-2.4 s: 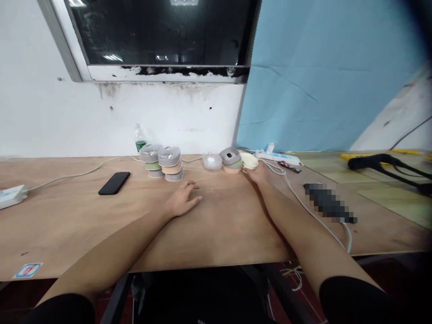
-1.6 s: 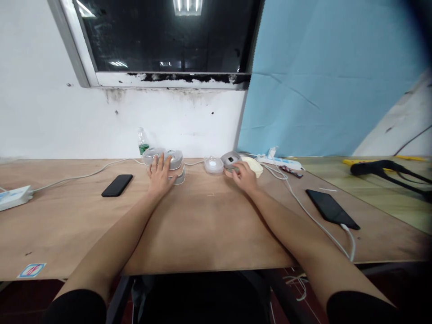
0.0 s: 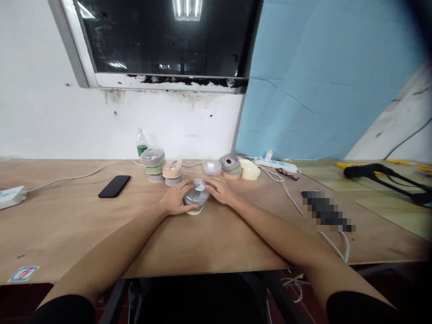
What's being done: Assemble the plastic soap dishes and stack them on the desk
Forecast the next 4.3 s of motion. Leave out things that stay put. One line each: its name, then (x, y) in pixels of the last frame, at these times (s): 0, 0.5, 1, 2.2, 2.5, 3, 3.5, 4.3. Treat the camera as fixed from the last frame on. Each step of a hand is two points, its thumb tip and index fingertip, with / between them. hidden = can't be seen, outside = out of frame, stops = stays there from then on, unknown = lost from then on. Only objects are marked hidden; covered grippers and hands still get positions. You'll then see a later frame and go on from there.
clear soap dish lid: (197, 193) (197, 192) (215, 155) (209, 164) stops
gray soap dish body: (196, 198) (197, 199) (198, 197) (198, 196) (198, 196) (195, 187) (203, 190) (226, 155)
cream soap dish tray: (195, 212) hidden hidden hidden hidden (198, 205) (198, 205) (198, 201)
left hand: (198, 208)/(198, 186) (198, 205)/(198, 184) (195, 196)/(194, 179) (198, 213)/(198, 192) (197, 218)/(198, 192) (196, 201)/(193, 183) (198, 210)/(198, 183) (198, 212)/(199, 195)
right hand: (206, 186)/(201, 180) (208, 183)/(204, 176) (220, 160)/(221, 152) (215, 170)/(210, 168) (217, 171)/(210, 167) (212, 187)/(205, 174) (214, 179)/(209, 174) (232, 156)/(241, 150)

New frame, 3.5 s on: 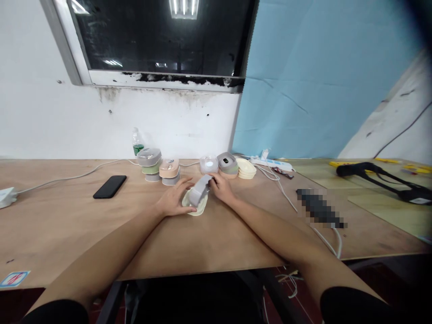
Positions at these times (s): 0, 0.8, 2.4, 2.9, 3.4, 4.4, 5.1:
gray soap dish body: (200, 189) (223, 154) stops
cream soap dish tray: (195, 204) (195, 201) hidden (254, 158) (255, 158) (245, 163) (245, 163)
clear soap dish lid: (169, 166) (169, 166) (172, 165) (170, 166) (175, 168) (193, 187) (191, 174)
peach soap dish body: (169, 170) (169, 170) (173, 170) (172, 172) (176, 174) (194, 192) (190, 192)
left hand: (195, 209)/(195, 183) (195, 212)/(196, 194) (179, 183)/(177, 170) (171, 180)/(173, 168) (178, 184)/(181, 172) (192, 201)/(193, 184) (177, 179)/(181, 177)
right hand: (211, 178)/(206, 173) (228, 155)/(237, 149) unknown

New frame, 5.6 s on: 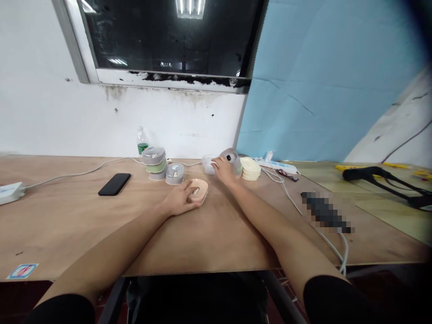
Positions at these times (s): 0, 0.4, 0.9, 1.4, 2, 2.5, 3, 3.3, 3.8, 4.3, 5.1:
peach soap dish body: (197, 191) (196, 183) (193, 173) (193, 175) (202, 184) (201, 185) (192, 170) (190, 160) (231, 150) (228, 155) (228, 155)
cream soap dish tray: hidden hidden (198, 181) (258, 140) (259, 156) (248, 163) stops
clear soap dish lid: (175, 169) (175, 169) (175, 169) (175, 169) (175, 169) (175, 169) (175, 169) (175, 169) (176, 170) (182, 178) (193, 148)
gray soap dish body: (175, 176) (175, 176) (175, 176) (175, 176) (175, 176) (175, 176) (175, 176) (175, 176) (178, 175) (183, 183) (189, 186)
left hand: (198, 206)/(197, 189) (196, 194)/(196, 185) (187, 182)/(187, 178) (189, 185)/(190, 179) (196, 197)/(198, 189) (197, 198)/(198, 189) (190, 188)/(192, 176) (192, 189)/(194, 174) (183, 188)/(182, 178) (186, 188)/(183, 179) (192, 191)/(192, 174)
right hand: (212, 164)/(209, 162) (211, 173)/(208, 168) (208, 175)/(207, 176) (264, 155)/(267, 152) (258, 166)/(260, 161) (251, 169)/(249, 166) (206, 186)/(205, 179) (200, 180)/(193, 178) (231, 162)/(226, 160) (216, 176)/(211, 173) (200, 166)/(199, 153)

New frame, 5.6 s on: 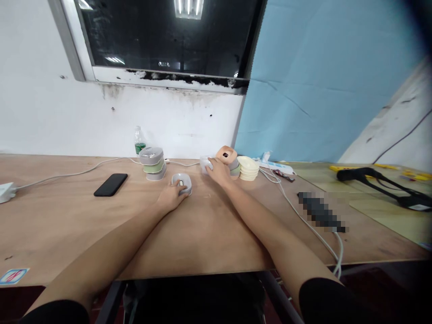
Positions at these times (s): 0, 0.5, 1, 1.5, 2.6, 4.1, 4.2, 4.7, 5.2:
gray soap dish body: (182, 184) (184, 171) (184, 167) (183, 168) (194, 177) (214, 143) (218, 142) (220, 149) (222, 147)
cream soap dish tray: hidden hidden hidden (221, 131) hidden (249, 160) stops
left hand: (188, 194)/(187, 187) (188, 185)/(188, 176) (184, 181)/(186, 171) (183, 181)/(185, 173) (191, 192)/(195, 184) (190, 193)/(191, 179) (190, 193)/(191, 182) (190, 194)/(192, 185) (161, 157)/(146, 145)
right hand: (208, 166)/(208, 158) (192, 183)/(195, 186) (187, 183)/(187, 183) (226, 150)/(222, 154) unknown

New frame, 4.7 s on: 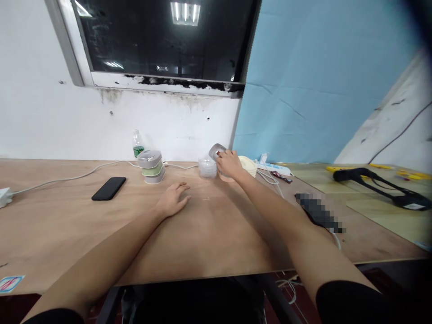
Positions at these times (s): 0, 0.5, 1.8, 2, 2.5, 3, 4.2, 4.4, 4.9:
clear soap dish lid: (149, 155) (152, 154) (202, 146) (204, 158) stops
gray soap dish body: (149, 160) (153, 160) (185, 193) (186, 193) (186, 193) (186, 193) (186, 183) (182, 183) (185, 187)
cream soap dish tray: hidden hidden hidden hidden hidden hidden (193, 195) (202, 196) (234, 180)
left hand: (188, 197)/(190, 188) (159, 160)/(144, 149) (185, 203)/(180, 184) (185, 206)/(182, 189) (186, 206)/(183, 190) (186, 206)/(183, 191) (176, 181)/(181, 187) (169, 177)/(176, 181) (168, 177)/(176, 183)
right hand: (218, 162)/(217, 162) (205, 194)/(204, 196) (209, 154)/(205, 146) (205, 162)/(203, 157) (206, 163)/(206, 160) (205, 158)/(208, 156) (205, 190)/(204, 191) (214, 190)/(212, 190) (248, 183)/(244, 179)

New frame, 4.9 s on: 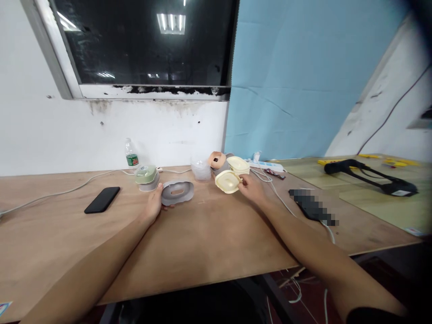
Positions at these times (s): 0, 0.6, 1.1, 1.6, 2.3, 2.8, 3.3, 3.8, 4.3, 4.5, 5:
gray soap dish body: (178, 193) (183, 193) (195, 196) (210, 190) stops
cream soap dish tray: (227, 182) (243, 188) stops
clear soap dish lid: (146, 172) (146, 172) (146, 172) (164, 181) (194, 195) (200, 193) (199, 163) stops
green soap dish body: (146, 176) (146, 176) (146, 176) (164, 184) (193, 197) (181, 195) (183, 198) (182, 196) (182, 190) stops
left hand: (162, 184)/(171, 188) (174, 193)/(177, 199) (173, 196)/(170, 182) unknown
right hand: (242, 183)/(238, 179) (255, 190)/(252, 186) (201, 208)/(195, 197) (207, 200)/(205, 191) (201, 207)/(200, 183) (209, 195)/(206, 181) (199, 162)/(200, 157) (194, 199)/(189, 188) (196, 192)/(196, 186) (198, 189)/(198, 190) (197, 193)/(197, 195)

